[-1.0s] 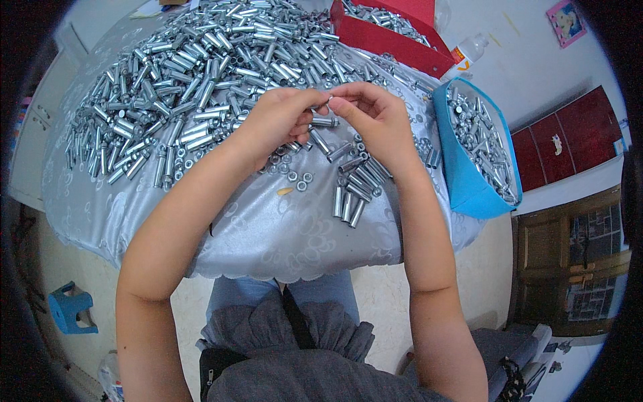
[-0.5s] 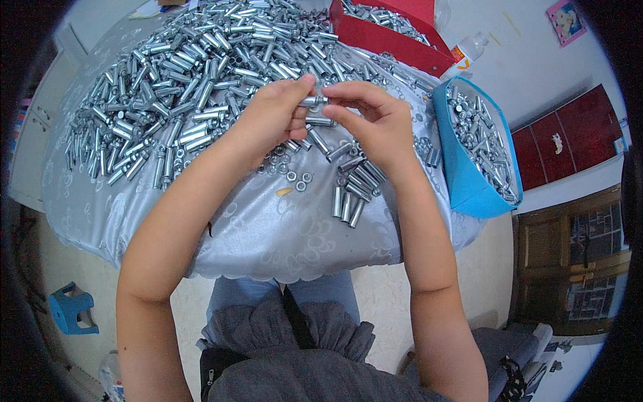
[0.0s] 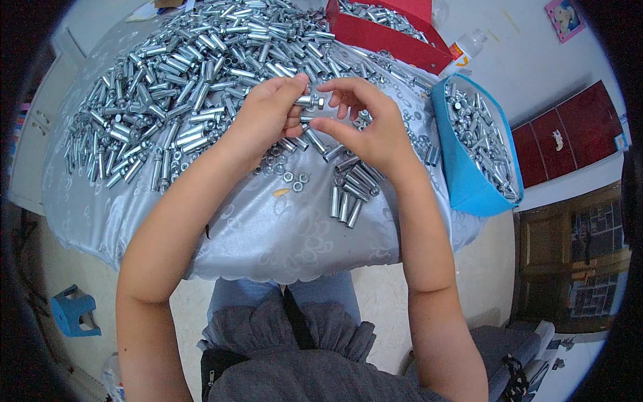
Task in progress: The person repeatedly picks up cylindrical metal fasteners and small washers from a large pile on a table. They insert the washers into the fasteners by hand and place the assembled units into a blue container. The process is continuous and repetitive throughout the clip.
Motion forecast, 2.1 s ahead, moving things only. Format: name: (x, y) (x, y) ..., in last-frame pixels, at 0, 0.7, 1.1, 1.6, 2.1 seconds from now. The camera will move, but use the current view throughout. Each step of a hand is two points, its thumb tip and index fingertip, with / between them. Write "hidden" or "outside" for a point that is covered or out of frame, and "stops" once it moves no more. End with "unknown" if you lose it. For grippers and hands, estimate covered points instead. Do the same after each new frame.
left hand: (306, 74)/(306, 95) (308, 79)/(307, 99) (311, 82)/(308, 103) (313, 84)/(312, 105) (314, 84)/(317, 102)
right hand: (321, 116)/(325, 98) (322, 123)/(327, 100) (322, 120)/(337, 81) (323, 125)/(331, 107) (320, 126)/(330, 109)

